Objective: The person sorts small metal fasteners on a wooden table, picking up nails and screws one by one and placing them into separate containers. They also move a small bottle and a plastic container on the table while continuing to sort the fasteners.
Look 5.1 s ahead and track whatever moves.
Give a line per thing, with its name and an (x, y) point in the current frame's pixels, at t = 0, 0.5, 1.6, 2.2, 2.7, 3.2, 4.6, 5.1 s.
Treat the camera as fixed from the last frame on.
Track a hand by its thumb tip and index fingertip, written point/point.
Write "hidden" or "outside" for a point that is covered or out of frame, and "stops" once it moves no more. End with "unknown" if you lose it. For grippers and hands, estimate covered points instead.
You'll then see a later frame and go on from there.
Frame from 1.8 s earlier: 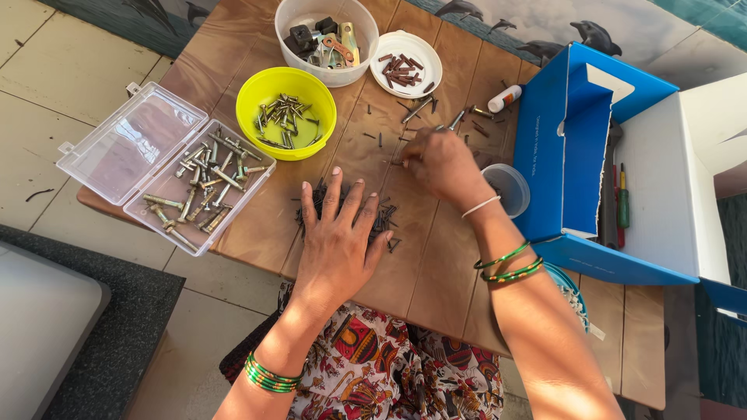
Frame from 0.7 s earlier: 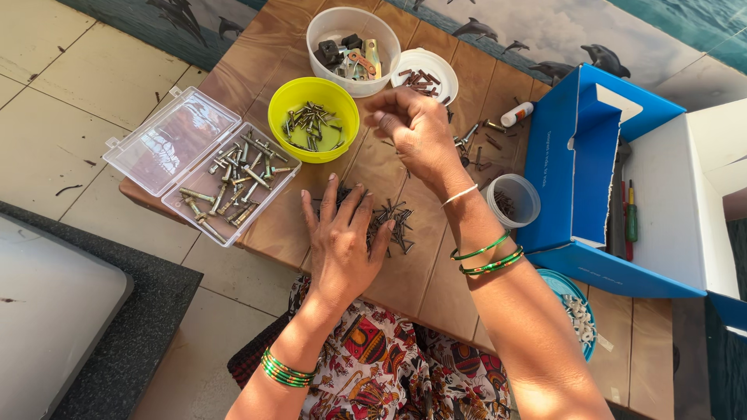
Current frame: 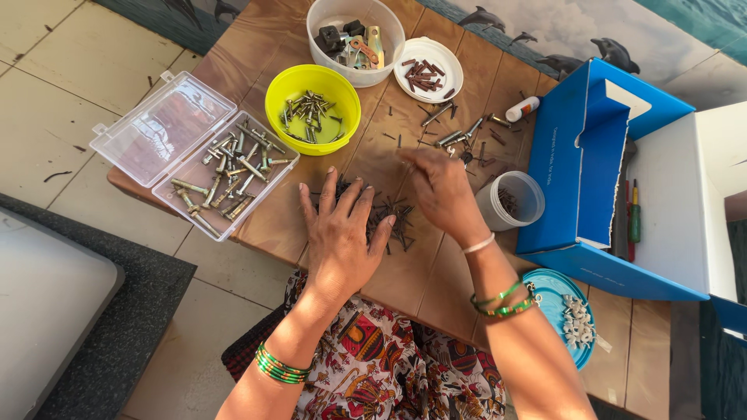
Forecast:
long thick silver bolt: (448, 138) (448, 138) (448, 138) hidden hidden hidden (389, 222) (390, 222)
slim silver bolt: (473, 128) (473, 128) (473, 128) (457, 157) (445, 180) (453, 206) stops
left hand: (389, 219)/(368, 191) (386, 216)/(368, 188) (360, 203)/(362, 181) (371, 204)/(362, 180) (379, 210)/(370, 185) (378, 212)/(371, 188) (377, 222)/(382, 215) (376, 221)/(378, 216)
right hand: (418, 172)/(404, 154) (408, 193)/(390, 176) (398, 137)/(385, 115) (436, 129)/(460, 112) (420, 220)/(430, 201) (439, 230)/(445, 221) (406, 230)/(403, 220) (412, 225)/(403, 220)

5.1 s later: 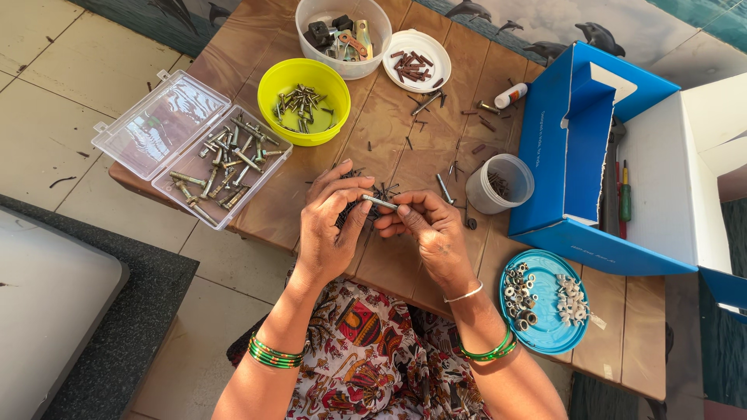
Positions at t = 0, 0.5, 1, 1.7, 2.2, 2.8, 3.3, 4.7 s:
long thick silver bolt: (381, 203) (379, 202) (323, 164) (237, 151) stops
small white cable clip: hidden hidden hidden hidden (443, 218) (446, 223) (455, 231) hidden
left hand: (366, 201)/(368, 197) (363, 198)/(363, 192) (303, 196)/(291, 171) (351, 191)/(347, 178) (403, 231)/(387, 188) (403, 229)/(387, 186) (403, 228)/(391, 185) (438, 252)/(433, 218)
right hand: (403, 206)/(394, 201) (402, 203)/(389, 201) (339, 174)/(338, 170) (386, 185)/(379, 177) (454, 217)/(456, 211) (443, 229)/(453, 224) (456, 235)/(461, 231) (456, 263)/(452, 238)

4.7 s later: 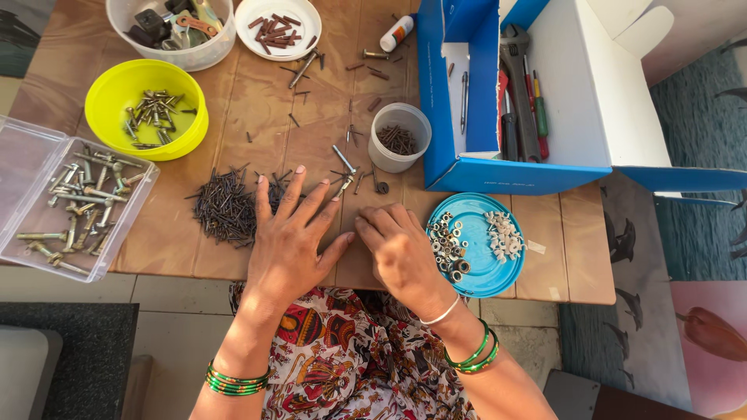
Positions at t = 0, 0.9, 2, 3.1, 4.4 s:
brass-coloured bolt: (343, 188) (343, 188) (326, 197) (323, 209) (316, 213)
left hand: (349, 237)/(335, 201) (351, 229)/(334, 195) (314, 219)/(303, 202) (299, 207)/(300, 206) (297, 210)/(303, 206)
right hand: (371, 243)/(357, 218) (491, 239)/(487, 229) (335, 189)/(329, 167) (327, 217)/(327, 207) (326, 218)/(326, 213)

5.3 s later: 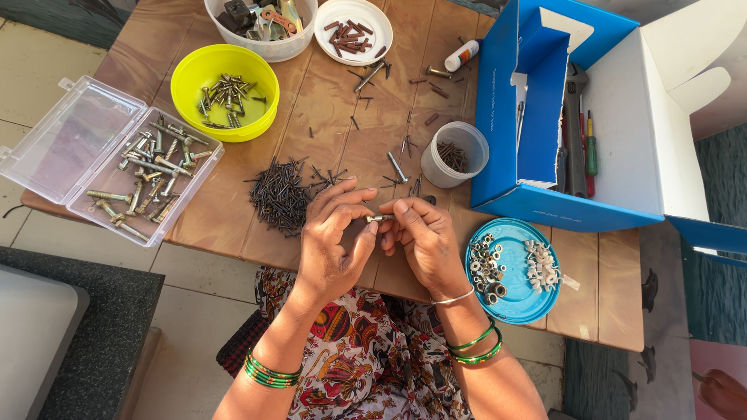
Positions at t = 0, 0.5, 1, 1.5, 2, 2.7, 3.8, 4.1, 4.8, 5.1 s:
brass-coloured bolt: (379, 218) (373, 217) (374, 218) (369, 214) (291, 175) hidden hidden hidden hidden hidden
left hand: (372, 226)/(369, 217) (365, 224)/(364, 219) (361, 214)/(367, 217) (340, 207)/(342, 198) (280, 241)/(227, 205) (297, 227)/(259, 187) (322, 209)/(318, 181) (305, 208)/(308, 177) (258, 232)/(259, 191) (266, 228)/(272, 184)
right hand: (402, 207)/(383, 212) (393, 216)/(384, 209) (390, 213)/(379, 214) (384, 205)/(382, 203) (302, 170)/(305, 170) (343, 175)/(335, 172) (377, 214)/(368, 204) (390, 208)/(384, 193) (388, 213)/(371, 205) (381, 212)/(369, 203)

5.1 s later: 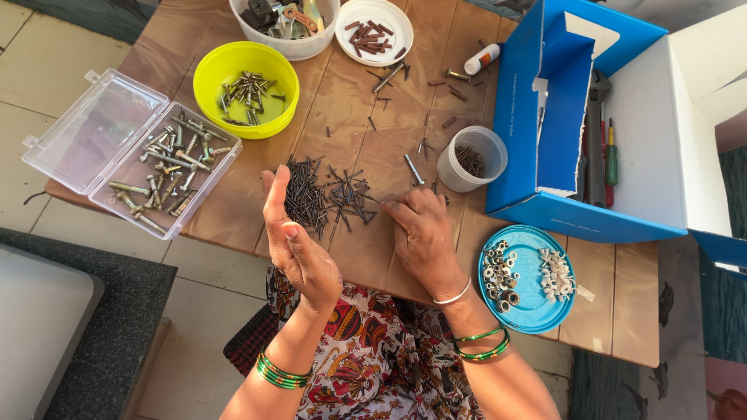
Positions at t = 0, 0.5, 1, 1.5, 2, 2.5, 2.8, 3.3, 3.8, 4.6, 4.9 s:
slim silver bolt: (413, 169) (413, 169) (408, 185) (389, 207) (368, 205) (334, 183) (240, 174) hidden hidden hidden hidden
left hand: (287, 228)/(293, 185) (315, 211)/(311, 180) (325, 213)/(322, 182) (366, 217)/(366, 202) (344, 218)/(348, 223) (326, 223)/(292, 192) (284, 250)/(227, 222) (297, 248)/(241, 209) (338, 217)/(332, 186) (356, 210)/(353, 187) (358, 209)/(355, 186)
right hand: (396, 215)/(386, 206) (399, 217)/(389, 203) (413, 210)/(404, 203) (412, 209)/(410, 205) (394, 204)/(385, 192) (351, 180)/(344, 171) (260, 180)/(243, 170) (327, 188)/(320, 179) (441, 200)/(436, 193) (425, 226)/(429, 204) (425, 224)/(423, 209)

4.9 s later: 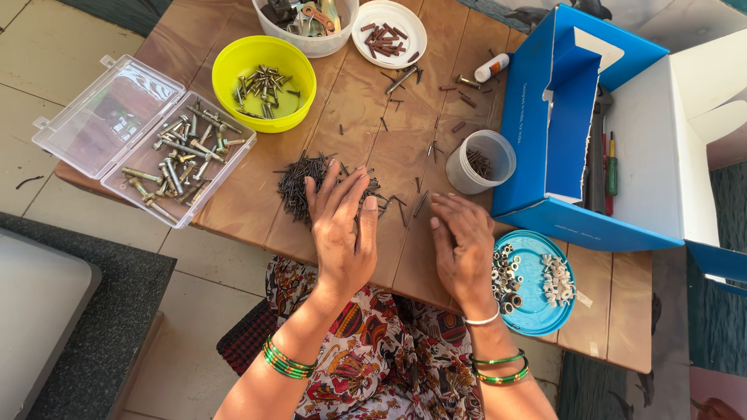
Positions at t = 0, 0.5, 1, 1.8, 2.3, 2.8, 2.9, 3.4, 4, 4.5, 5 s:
left hand: (370, 200)/(368, 178) (381, 202)/(376, 178) stops
right hand: (433, 220)/(432, 206) (418, 213)/(423, 200) (419, 216)/(416, 199) (435, 206)/(431, 190) (445, 192)/(447, 182) (407, 226)/(409, 221) (409, 225)/(413, 223) (469, 190)/(467, 183) (450, 208)/(441, 196) (446, 215)/(433, 200) (471, 175)/(458, 152)

